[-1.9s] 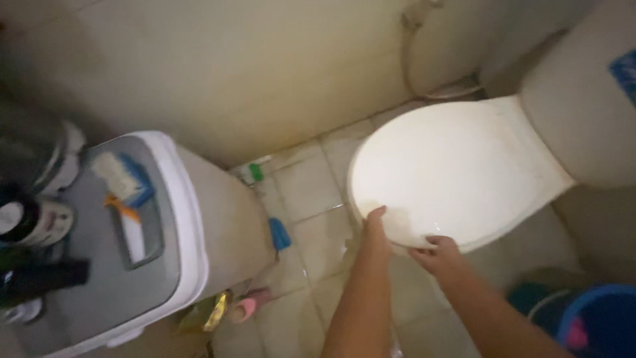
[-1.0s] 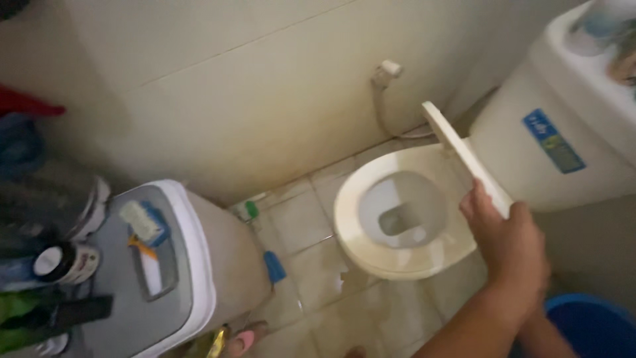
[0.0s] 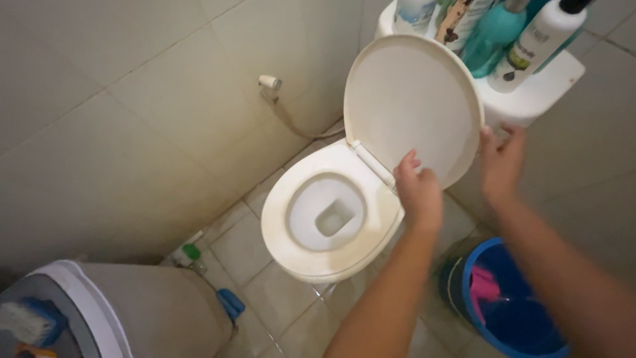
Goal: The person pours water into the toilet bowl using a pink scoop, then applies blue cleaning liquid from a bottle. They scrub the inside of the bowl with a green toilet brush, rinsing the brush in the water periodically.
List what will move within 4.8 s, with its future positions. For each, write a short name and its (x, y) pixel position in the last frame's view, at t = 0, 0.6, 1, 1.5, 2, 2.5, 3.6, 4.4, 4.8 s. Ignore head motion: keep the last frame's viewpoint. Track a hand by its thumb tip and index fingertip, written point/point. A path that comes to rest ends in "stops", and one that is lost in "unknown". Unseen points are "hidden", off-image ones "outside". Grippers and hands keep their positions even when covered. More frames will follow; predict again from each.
white toilet lid: (412, 109) (382, 132) stops
white toilet seat ring: (328, 212) (328, 212) (320, 214) (307, 207) (368, 143) (398, 112) (377, 136) stops
pink heart-shaped scoop: (484, 286) (484, 286) (484, 286) (484, 286) (484, 286) (484, 286) (462, 286) (493, 272) (534, 255)
left hand: (423, 173)/(411, 154) (311, 256)/(303, 259) (305, 255)/(296, 265) (316, 252)/(299, 252) (453, 137)/(399, 128) (495, 89)/(455, 78) (452, 233)/(450, 229) (472, 223)/(460, 213) (446, 193)/(440, 190)
right hand: (484, 130)/(494, 128) (352, 269)/(350, 268) (341, 271)/(338, 268) (319, 249)/(323, 234) (388, 125)/(395, 110) (514, 164)/(522, 137) (467, 291)/(468, 292) (501, 294)/(496, 308) (584, 324)/(574, 330)

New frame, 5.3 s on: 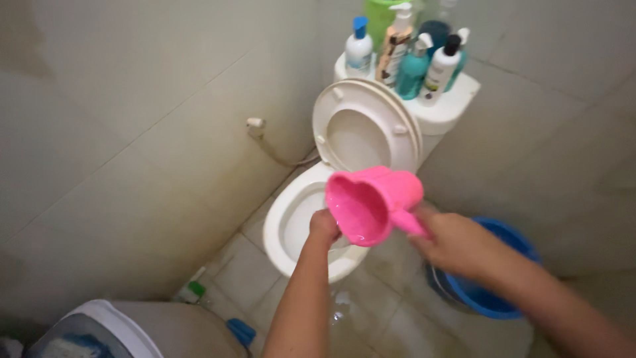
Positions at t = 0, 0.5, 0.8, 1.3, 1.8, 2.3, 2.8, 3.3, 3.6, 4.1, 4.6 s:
pink heart-shaped scoop: (373, 204) (324, 184) (352, 195) (326, 144) (351, 117) (332, 199) (277, 126) (354, 131) (415, 164) (507, 258) (470, 268)
left hand: (340, 221)/(339, 223) (292, 201)/(292, 201) (309, 189)/(308, 185) (375, 96)/(379, 94) (320, 83)/(321, 74) (305, 216)/(311, 220) (263, 164)/(270, 165) (309, 163)/(313, 164) (347, 165)/(319, 166) (447, 198)/(436, 204) (486, 144)/(476, 152)
right hand: (411, 237)/(415, 220) (356, 218)/(364, 208) (397, 232)/(399, 248) (372, 159)/(365, 164) (399, 117)/(395, 140) (370, 221)/(368, 206) (325, 194)/(316, 174) (377, 186)/(392, 163) (459, 204)/(464, 196) (519, 254)/(522, 262) (497, 144)/(491, 150)

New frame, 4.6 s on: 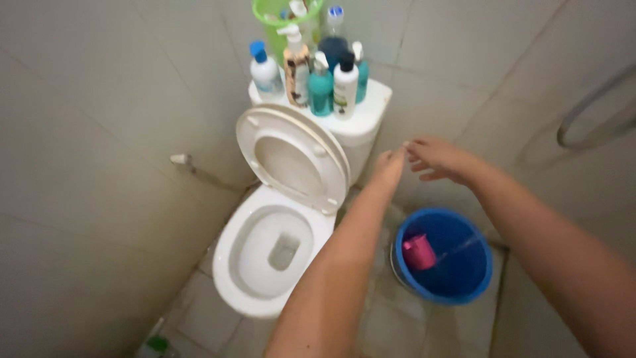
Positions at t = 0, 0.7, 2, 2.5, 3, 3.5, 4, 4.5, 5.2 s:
clear bottle of blue liquid: (334, 46) (334, 46) outside (235, 177) (215, 251) (220, 259) (245, 241) (259, 260) (256, 251)
blue and white bottle cap: (336, 13) (336, 13) hidden (196, 115) (178, 202) (185, 226) (238, 200) (237, 203) (228, 202)
left hand: (401, 147)/(397, 153) (292, 69)/(293, 72) (349, 11)/outside (242, 181)/(205, 159) (220, 260)/(199, 225) (232, 275)/(211, 243) (260, 249)/(228, 228) (250, 269)/(253, 228) (262, 260)/(248, 220)
right hand: (410, 146)/(409, 150) (330, 20)/outside unknown

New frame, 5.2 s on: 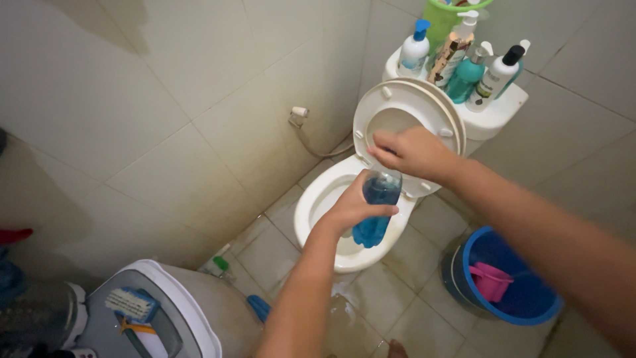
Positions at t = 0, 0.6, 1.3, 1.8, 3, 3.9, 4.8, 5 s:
clear bottle of blue liquid: (377, 206) (361, 214) (357, 202) (361, 201) (431, 220) (392, 212) (389, 208) (405, 208)
blue and white bottle cap: (388, 151) (380, 159) (372, 169) (377, 164) (371, 195) (309, 196) (303, 198) (308, 194)
left hand: (396, 211)/(382, 175) (374, 231)/(367, 191) (372, 217)/(350, 187) (373, 222)/(353, 189) (380, 197)/(379, 191) (319, 190)/(316, 190) (306, 194)/(301, 188) (310, 193)/(305, 187)
right hand: (374, 154)/(385, 150) (378, 194)/(374, 181) (365, 185)/(362, 164) (373, 179)/(373, 168) (413, 224)/(420, 190) (381, 228)/(384, 194) (380, 225)/(378, 189) (394, 224)/(394, 186)

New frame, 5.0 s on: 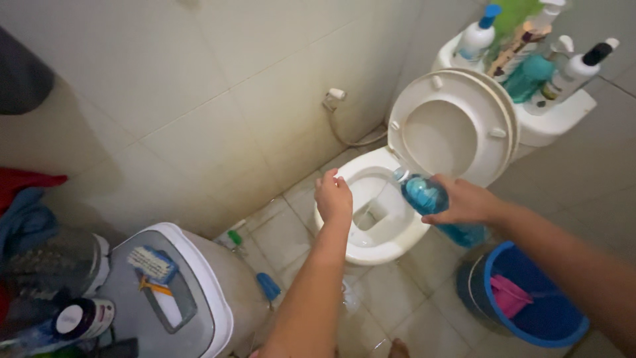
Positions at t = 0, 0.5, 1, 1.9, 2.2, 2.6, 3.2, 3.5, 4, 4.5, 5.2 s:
clear bottle of blue liquid: (440, 207) (493, 198) (474, 170) (449, 124) (423, 111) (381, 134) (396, 174) (411, 188) (406, 194) (410, 185) (406, 202)
blue and white bottle cap: (338, 179) (339, 179) (341, 179) hidden hidden hidden (422, 133) (451, 140) (448, 147) (444, 142) (433, 145)
left hand: (340, 178)/(336, 171) (362, 177)/(358, 167) (344, 175)/(341, 166) (375, 139)/(373, 131) (418, 120)/(386, 103) (408, 130)/(372, 114) (414, 185)/(394, 148) (432, 193)/(432, 158) (432, 200)/(425, 165) (429, 197)/(414, 158) (427, 201)/(422, 167)
right hand: (427, 221)/(431, 182) (472, 204)/(493, 173) (453, 170)/(483, 143) (430, 129)/(457, 104) (406, 123)/(434, 90) (404, 148)/(397, 112) (422, 141)/(419, 131) (457, 148)/(440, 135) (442, 150)/(449, 149) (437, 146)/(439, 147) (432, 149)/(434, 144)

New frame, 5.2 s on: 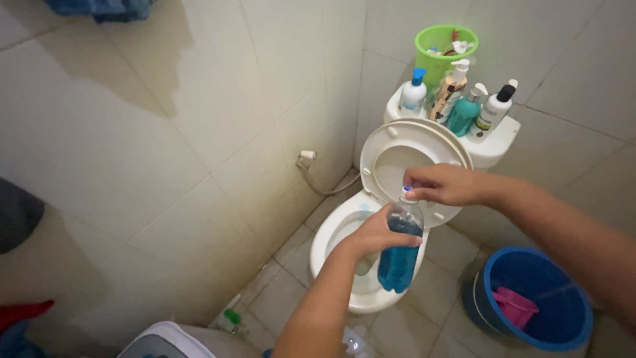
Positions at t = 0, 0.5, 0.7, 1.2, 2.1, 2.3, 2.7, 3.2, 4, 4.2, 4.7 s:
clear bottle of blue liquid: (400, 246) (431, 241) (427, 213) (416, 235) (461, 154) (546, 61) (571, 0) (515, 55) (507, 70) (512, 65) (528, 59)
blue and white bottle cap: (408, 192) hidden hidden hidden (469, 124) (570, 19) outside (518, 37) (506, 59) (510, 53) (533, 48)
left hand: (418, 241)/(405, 210) (447, 238)/(443, 202) (447, 225)/(423, 191) (433, 234)/(417, 197) (485, 160)/(440, 144) (568, 65)/(519, 41) (552, 19)/outside (518, 63)/(508, 54) (506, 72)/(504, 61) (507, 69)/(504, 57) (432, 63)/(416, 54)
right hand: (409, 196)/(409, 191) (435, 178)/(429, 171) (438, 167)/(436, 164) (412, 184)/(405, 177) (450, 135)/(459, 128) (545, 38)/(551, 30) outside (506, 52)/(512, 41) (498, 71)/(495, 54) (501, 66)/(501, 46) (449, 59)/(438, 35)

